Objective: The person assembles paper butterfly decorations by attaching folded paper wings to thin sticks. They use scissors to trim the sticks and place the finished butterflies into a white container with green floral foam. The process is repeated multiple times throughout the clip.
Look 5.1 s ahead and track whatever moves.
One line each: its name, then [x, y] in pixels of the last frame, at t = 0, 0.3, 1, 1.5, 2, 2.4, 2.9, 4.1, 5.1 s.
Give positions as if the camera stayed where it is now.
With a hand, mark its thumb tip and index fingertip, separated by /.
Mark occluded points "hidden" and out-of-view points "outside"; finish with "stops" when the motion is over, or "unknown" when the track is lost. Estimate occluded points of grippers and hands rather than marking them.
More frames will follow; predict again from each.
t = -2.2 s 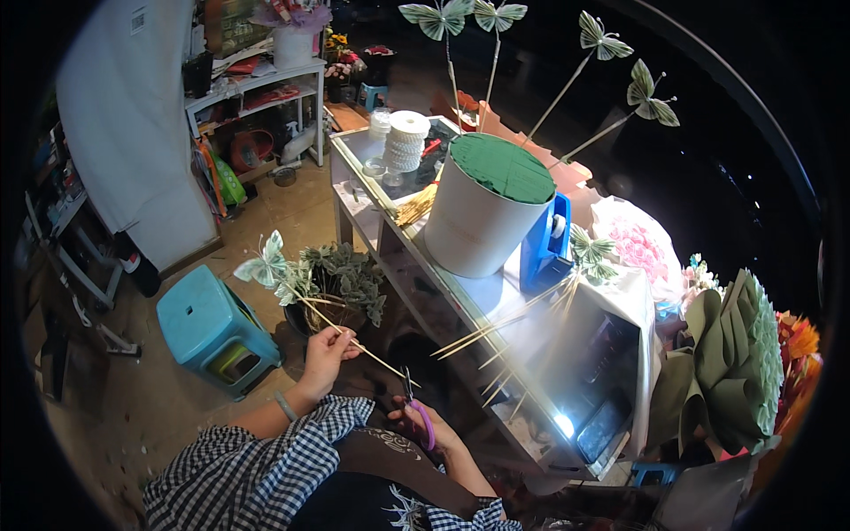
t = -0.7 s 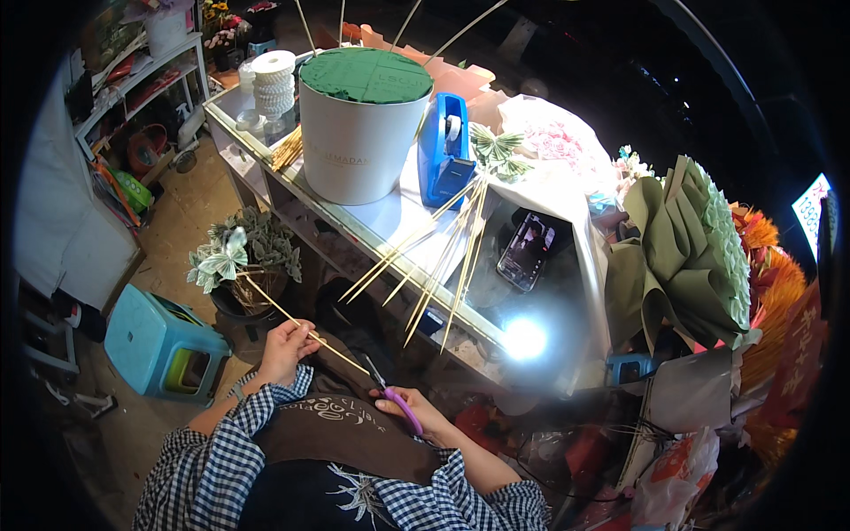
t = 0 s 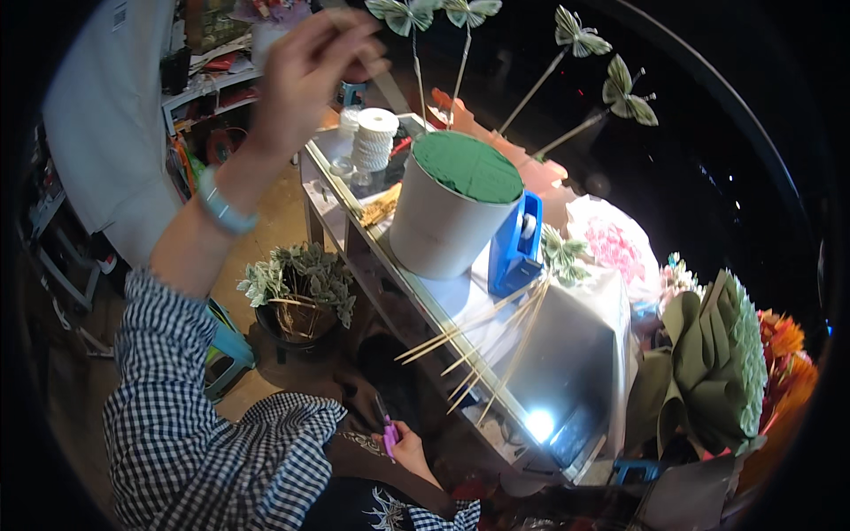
paper butterfly on a stick: [367, 27] [488, 24] [504, 45] [499, 62] [493, 66] [488, 85] stops
left hand: [354, 39]/[366, 39] [491, 44]/[486, 51] [494, 91]/[488, 97] [486, 113]/[480, 115] [479, 120]/[472, 117] [558, 247]/[549, 242] [542, 270]/[547, 259] [559, 238]/[546, 240] [553, 239]/[546, 244]

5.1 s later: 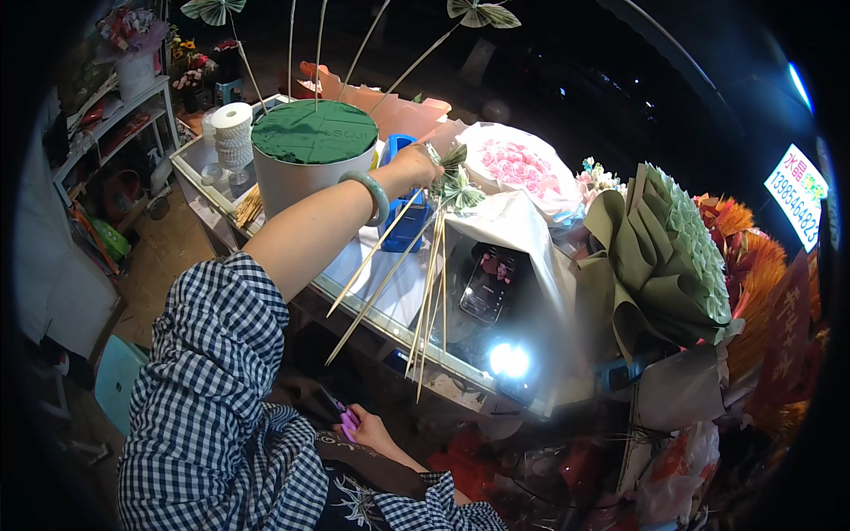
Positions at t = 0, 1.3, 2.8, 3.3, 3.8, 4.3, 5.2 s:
paper butterfly on a stick: hidden hidden [430, 184] [421, 176] [418, 179] [445, 166] [319, 240]
left hand: [439, 175]/[433, 182] [424, 170]/[414, 169] [444, 206]/[434, 199] [442, 197]/[437, 195] [439, 194]/[432, 197] [454, 169]/[449, 171] [314, 248]/[329, 262]

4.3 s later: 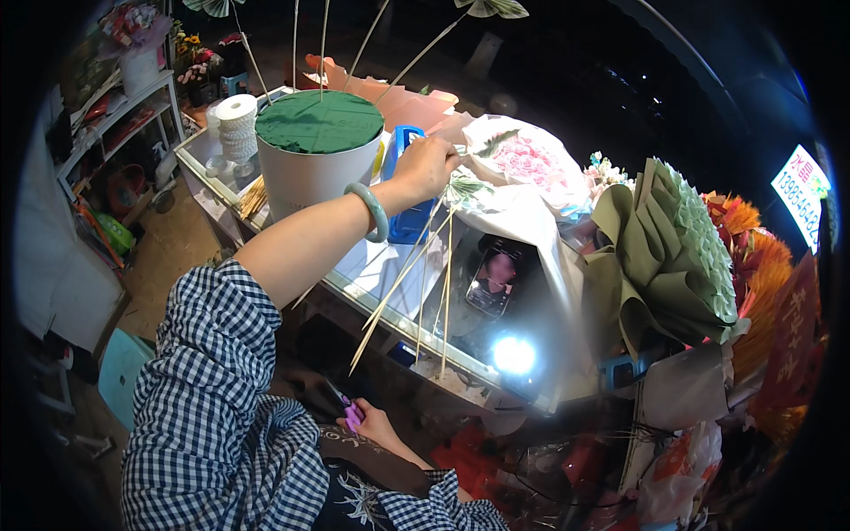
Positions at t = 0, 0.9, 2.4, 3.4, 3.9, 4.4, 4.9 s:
purple-handled scissors: [349, 410] [342, 408] [323, 400] [320, 397] [316, 403] [313, 403] [308, 399]
paper butterfly on a stick: [449, 157] [317, 230] [294, 267] [286, 251] [309, 256] [304, 241] [305, 250]
left hand: [457, 159]/[453, 162] [311, 238]/[327, 252] [278, 277]/[304, 312] [265, 266]/[294, 277] [275, 269]/[309, 278] [275, 253]/[309, 255] [277, 265]/[297, 290]
right hand: [339, 418]/[351, 407] [342, 417]/[348, 399] [322, 402]/[318, 380] [298, 406]/[298, 398] [304, 409]/[305, 403] [307, 406]/[308, 401] [307, 405]/[311, 400]

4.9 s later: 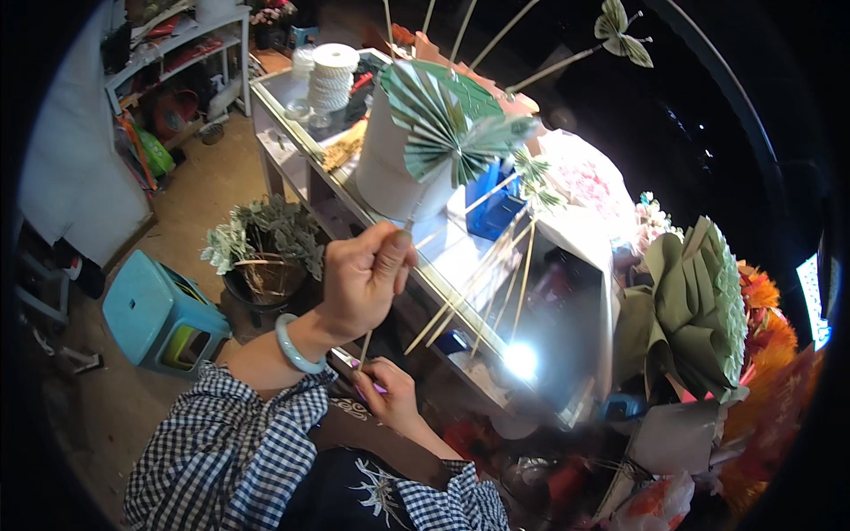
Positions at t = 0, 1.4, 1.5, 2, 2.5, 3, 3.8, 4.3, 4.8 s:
paper butterfly on a stick: [409, 223] [393, 211] [391, 211] [396, 218] [397, 220] [388, 219] [392, 219] [390, 217] [399, 218]
left hand: [404, 235]/[407, 264] [400, 227]/[411, 213] [397, 225]/[408, 212] [385, 229]/[411, 229] [386, 231]/[398, 228] [381, 237]/[392, 248] [393, 233]/[397, 230] [396, 232]/[391, 243] [398, 233]/[412, 238]

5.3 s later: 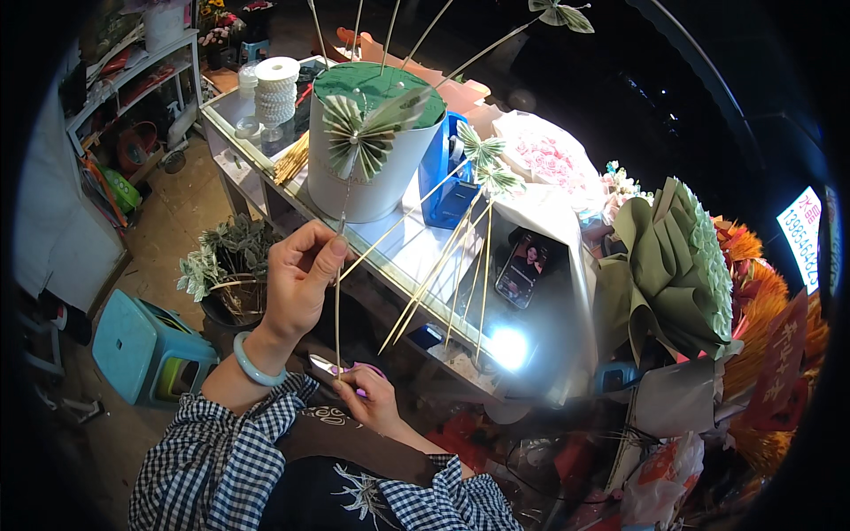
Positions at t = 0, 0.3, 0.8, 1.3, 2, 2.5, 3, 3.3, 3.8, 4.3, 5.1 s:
purple-handled scissors: [343, 376] [343, 375] [343, 374] [343, 374] [343, 374] [342, 378] [341, 377] [359, 382] [339, 374] [350, 387] [352, 395]
paper butterfly on a stick: [343, 222] [317, 221] [332, 222] [329, 223] [327, 223] [340, 236] [228, 208] [199, 229] [227, 306] [249, 315] [144, 184]
left hand: [342, 243]/[344, 255] [332, 238]/[336, 253] [317, 235]/[337, 236] [326, 248]/[330, 265] [319, 250]/[333, 259] [346, 319]/[346, 317] [265, 252]/[270, 251] [245, 261]/[243, 252] [268, 320]/[270, 320] [279, 329]/[282, 331] [201, 198]/[209, 199]
right hand: [334, 385]/[340, 381] [335, 386]/[340, 380] [335, 386]/[340, 382] [335, 388]/[338, 382] [334, 387]/[340, 383] [348, 374]/[349, 368] [351, 392]/[352, 369] [356, 397]/[360, 369] [328, 379]/[321, 369] [336, 395]/[335, 389] [342, 402]/[350, 394]

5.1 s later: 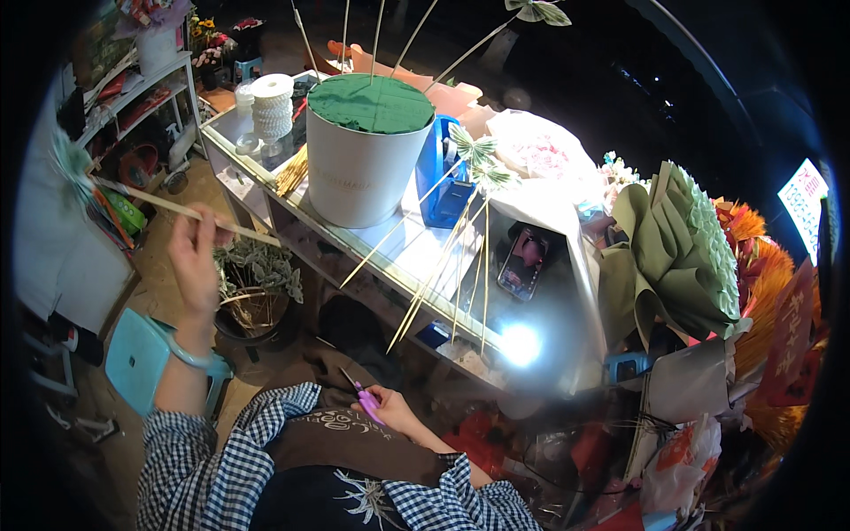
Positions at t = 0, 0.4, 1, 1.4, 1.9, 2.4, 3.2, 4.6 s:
paper butterfly on a stick: [153, 200] outside outside outside [435, 5] [432, 9] stops
left hand: [208, 213]/[216, 213] outside/[360, 6] [428, 30]/[420, 35] [418, 48]/[410, 53] [410, 61]/[403, 65] [410, 69]/[401, 69] [461, 174]/[461, 170] [511, 194]/[505, 200]

